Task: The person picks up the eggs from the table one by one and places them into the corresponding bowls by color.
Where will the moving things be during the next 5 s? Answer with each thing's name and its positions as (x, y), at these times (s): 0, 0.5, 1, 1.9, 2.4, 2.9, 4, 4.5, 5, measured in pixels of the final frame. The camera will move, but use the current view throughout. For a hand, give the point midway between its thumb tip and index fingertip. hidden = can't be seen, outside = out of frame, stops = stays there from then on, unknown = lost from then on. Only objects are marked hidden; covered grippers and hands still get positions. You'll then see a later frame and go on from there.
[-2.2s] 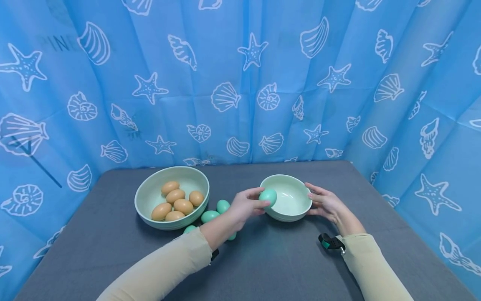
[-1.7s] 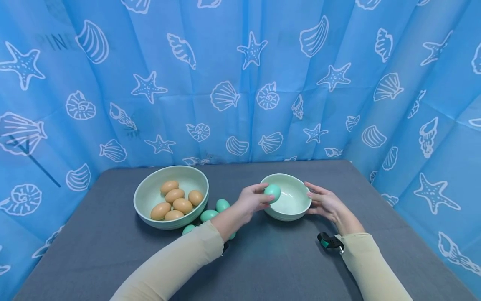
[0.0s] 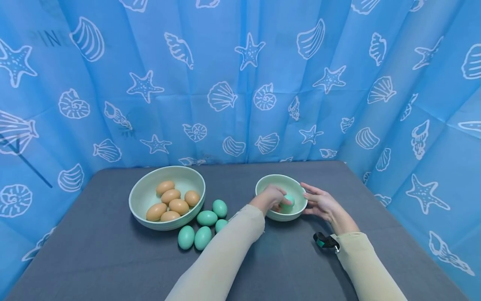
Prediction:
green egg: (222, 226) (222, 226) (222, 226) (222, 226) (222, 226) (222, 226) (223, 230) (226, 229) (235, 220)
left hand: (294, 200) (292, 202) (290, 202) (269, 191) (249, 204) (234, 218) (234, 231) (237, 228) (247, 218)

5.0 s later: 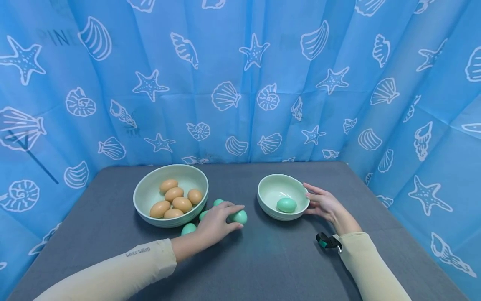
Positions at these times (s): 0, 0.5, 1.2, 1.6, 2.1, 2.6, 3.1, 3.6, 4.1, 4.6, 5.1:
green egg: (239, 217) (250, 211) (265, 202) (268, 197) (273, 193) (278, 188) (283, 187) (284, 191) (284, 193) stops
left hand: (249, 216) (260, 210) (274, 200) (277, 196) (281, 192) (286, 187) (290, 184) (291, 190) (294, 196) (292, 196) (287, 188)

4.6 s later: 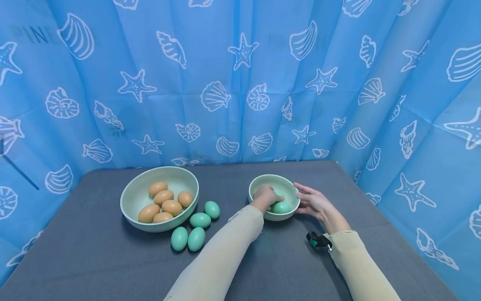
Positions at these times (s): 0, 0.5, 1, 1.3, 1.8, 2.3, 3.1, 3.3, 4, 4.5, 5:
green egg: (212, 210) (212, 210) (212, 210) (212, 210) (212, 210) (212, 210) (212, 210) (214, 213) (214, 212) (218, 201) (230, 197)
left hand: (284, 196) (278, 188) (270, 181) (261, 184) (242, 194) (230, 198) (225, 205) (225, 209) (226, 209) (231, 198) (242, 193)

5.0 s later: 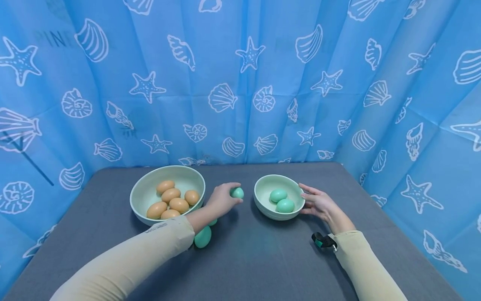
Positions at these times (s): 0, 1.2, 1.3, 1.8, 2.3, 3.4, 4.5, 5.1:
green egg: (237, 194) (265, 187) (267, 187) (274, 196) (276, 201) (274, 205) (271, 204) (271, 204)
left hand: (247, 192) (275, 188) (277, 188) (283, 196) (285, 202) (283, 200) (239, 204) (218, 220)

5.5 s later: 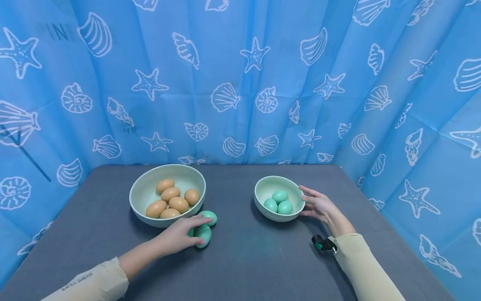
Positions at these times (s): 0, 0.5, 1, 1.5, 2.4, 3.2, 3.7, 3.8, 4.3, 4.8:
green egg: (202, 237) (202, 237) (203, 238) (206, 232) (223, 211) (242, 207) (255, 203) (257, 201) (267, 199) (274, 198)
left hand: (215, 231) (214, 241) (213, 243) (218, 232) (234, 209) (251, 203) (263, 197) (265, 195) (273, 192) (283, 192)

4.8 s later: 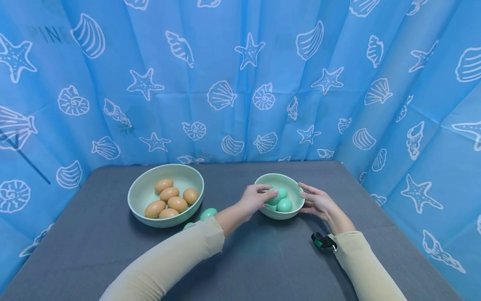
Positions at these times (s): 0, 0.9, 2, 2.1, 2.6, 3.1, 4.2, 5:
green egg: (272, 196) (277, 205) stops
left hand: (281, 189) (288, 202) (249, 203) (246, 203) (234, 207) (222, 214) (220, 219) (228, 218)

